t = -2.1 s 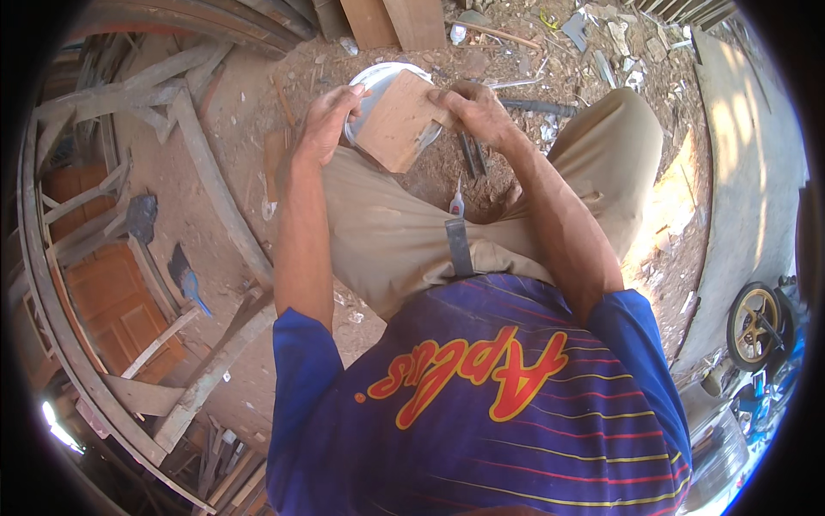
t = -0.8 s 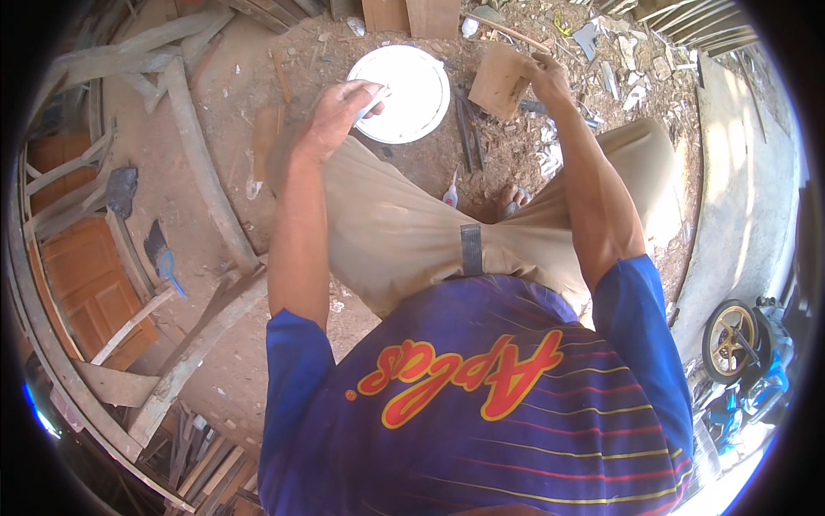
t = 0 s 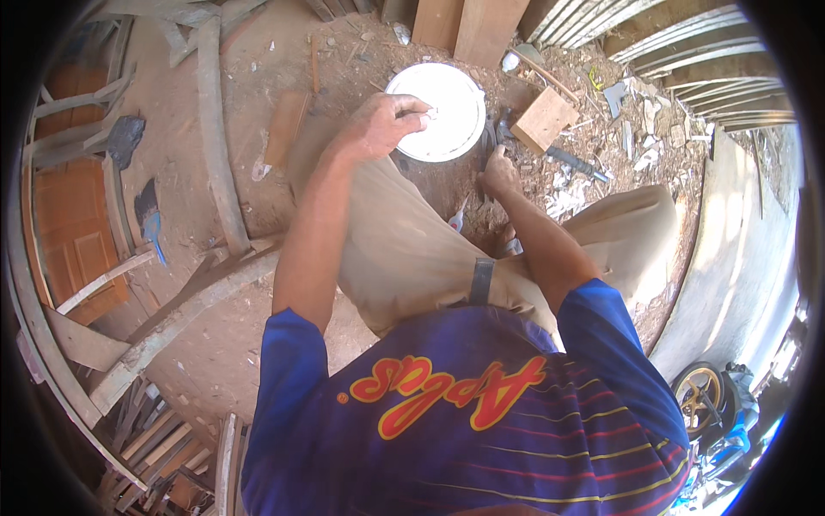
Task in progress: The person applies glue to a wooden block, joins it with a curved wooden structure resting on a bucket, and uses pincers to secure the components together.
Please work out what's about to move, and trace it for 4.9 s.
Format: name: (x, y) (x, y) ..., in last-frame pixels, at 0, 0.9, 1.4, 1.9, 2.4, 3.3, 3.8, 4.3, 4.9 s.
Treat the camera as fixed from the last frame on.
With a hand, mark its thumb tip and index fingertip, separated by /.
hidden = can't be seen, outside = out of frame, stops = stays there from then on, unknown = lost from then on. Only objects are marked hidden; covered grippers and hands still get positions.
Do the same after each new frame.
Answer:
long metal pincers: (496, 142) (517, 184) (466, 174) (462, 173) (463, 171) (475, 188) (500, 185) (524, 153) (500, 168)
small thin metal piece: (420, 115) hidden hidden hidden (445, 119) hidden hidden (434, 104) (421, 102)
left hand: (425, 122)/(425, 110) (432, 117)/(427, 111) (439, 121)/(432, 114) (440, 121)/(433, 117) (446, 124)/(439, 118) (446, 123)/(443, 118) (442, 119)/(443, 103) (440, 109)/(441, 97) (434, 104)/(429, 92)
right hand: (480, 172)/(499, 152) (529, 197)/(514, 188) (503, 200)/(496, 191) (503, 194)/(505, 193) (501, 196)/(510, 190) (505, 183)/(490, 202) (514, 196)/(495, 196) (523, 170)/(526, 175) (437, 87)/(441, 84)

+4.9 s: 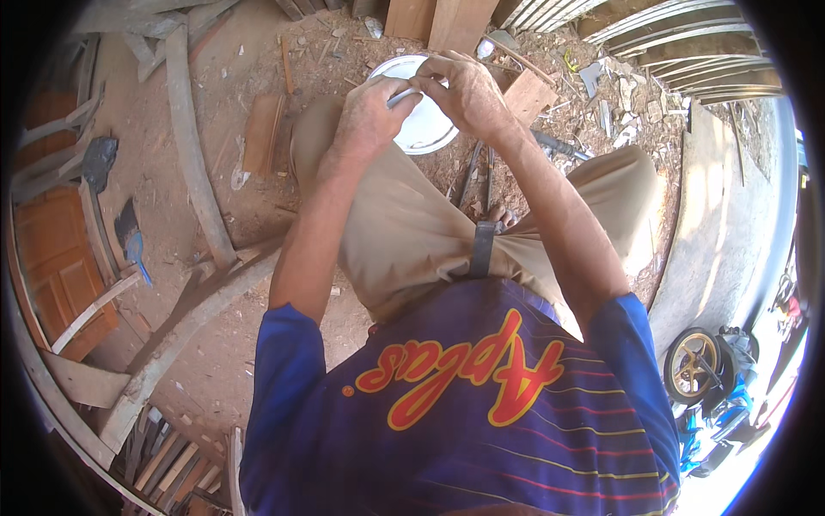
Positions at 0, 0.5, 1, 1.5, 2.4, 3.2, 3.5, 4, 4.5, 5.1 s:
small white glue bottle: hidden hidden hidden hidden hidden hidden hidden (440, 213) (454, 198) (481, 168)
small thin metal piece: (402, 95) (406, 93) (409, 88) (407, 88) (404, 78) (393, 77) (396, 76) (390, 73) (384, 78) (373, 69)
left hand: (416, 96)/(410, 84) (419, 97)/(413, 87) (419, 93)/(410, 84) (419, 91)/(411, 83) (409, 81)/(401, 76) (387, 79)/(386, 76) (391, 82)/(388, 77) (389, 79)/(384, 71) (394, 82)/(386, 69) (385, 68)/(377, 63)
right hand: (419, 79)/(422, 76) (424, 77)/(421, 72) (432, 89)/(416, 76) (437, 85)/(429, 79) (423, 85)/(421, 78) (400, 88)/(404, 77) (413, 90)/(417, 76) (457, 210)/(452, 206) (441, 226)/(437, 216) (488, 183)/(472, 165)

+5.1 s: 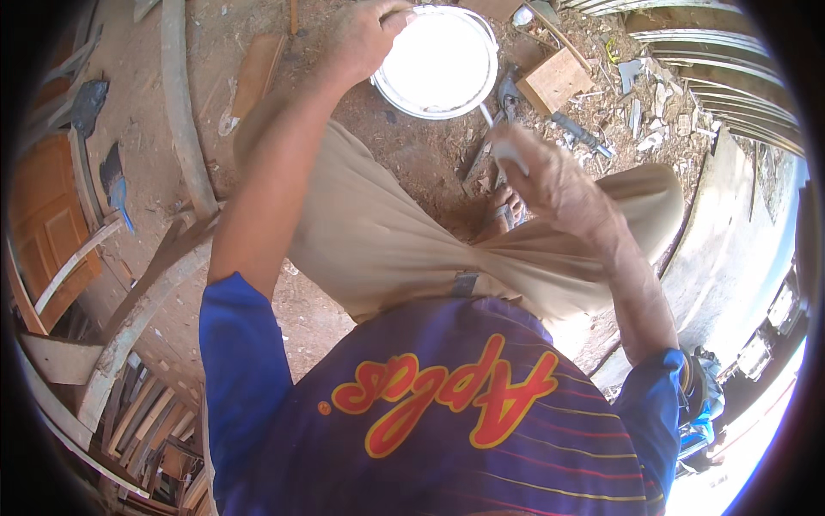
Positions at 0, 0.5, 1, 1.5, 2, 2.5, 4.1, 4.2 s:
small white glue bottle: (507, 148) (519, 34) (513, 24) (495, 13) (479, 13) (472, 11) stops
left hand: (412, 14)/(403, 7) (411, 9)/(406, 4) (415, 5)/(409, 4) (413, 7)/(407, 10) (415, 5)/outside (413, 6)/outside stops
right hand: (510, 167)/(496, 142) (519, 39)/(521, 26) (506, 24)/(511, 10) (493, 21)/(494, 14) (481, 18)/(490, 12) (471, 14)/(481, 7) (470, 5)/(482, 2) (470, 4)/(482, 2)

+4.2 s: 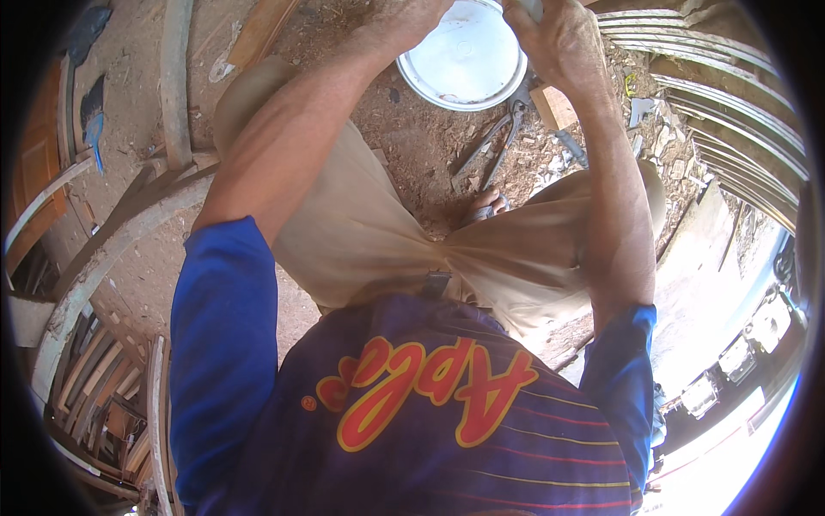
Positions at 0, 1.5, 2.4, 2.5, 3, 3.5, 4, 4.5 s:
small white glue bottle: (527, 8) (568, 5) (484, 65) (483, 66) (472, 60) stops
right hand: (522, 4)/(532, 5) outside (480, 76)/(482, 56) (482, 76)/(482, 56) (515, 21)/outside (490, 1)/outside (489, 1)/outside (509, 6)/outside

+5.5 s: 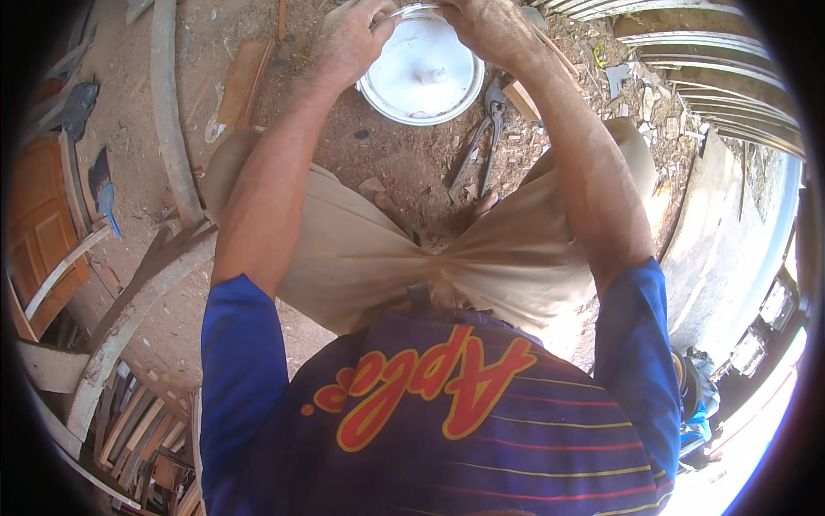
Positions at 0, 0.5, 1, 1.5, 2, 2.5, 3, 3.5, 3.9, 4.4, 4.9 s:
small thin metal piece: (410, 9) (412, 19) (412, 17) (409, 16) (406, 17) (408, 14) (411, 12) (402, 16) (399, 20) stops
left hand: (401, 22)/(391, 5) (399, 9)/(397, 27) (401, 31)/(389, 39) (405, 28)/(394, 32) (408, 29)/(397, 13) (401, 23)/(396, 13) (406, 21)/(408, 7) (400, 18)/(399, 11) (400, 18)/(401, 9) (406, 23)/(409, 12) (410, 19)/(409, 11)
right hand: (448, 7)/(453, 9) (451, 20)/(447, 6) (445, 24)/(445, 16) (441, 16)/(441, 7) (444, 13)/(450, 9) (440, 11)/(445, 9) (439, 12)/(443, 12) (435, 12)/(439, 7) (432, 18)/(435, 8) stops

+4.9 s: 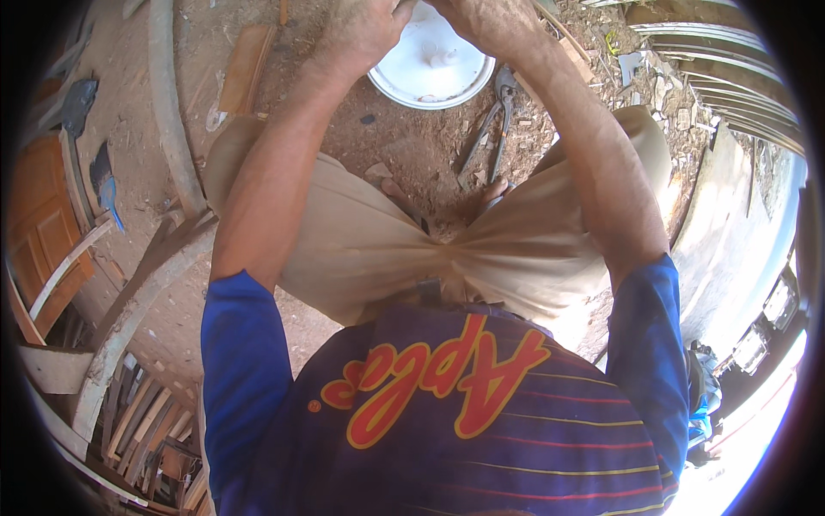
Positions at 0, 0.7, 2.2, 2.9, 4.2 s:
small white glue bottle: (440, 55) (440, 55) (440, 55) (440, 55) (510, 7)
right hand: outside outside (445, 2)/outside (471, 77)/(456, 44) (514, 20)/(518, 9)

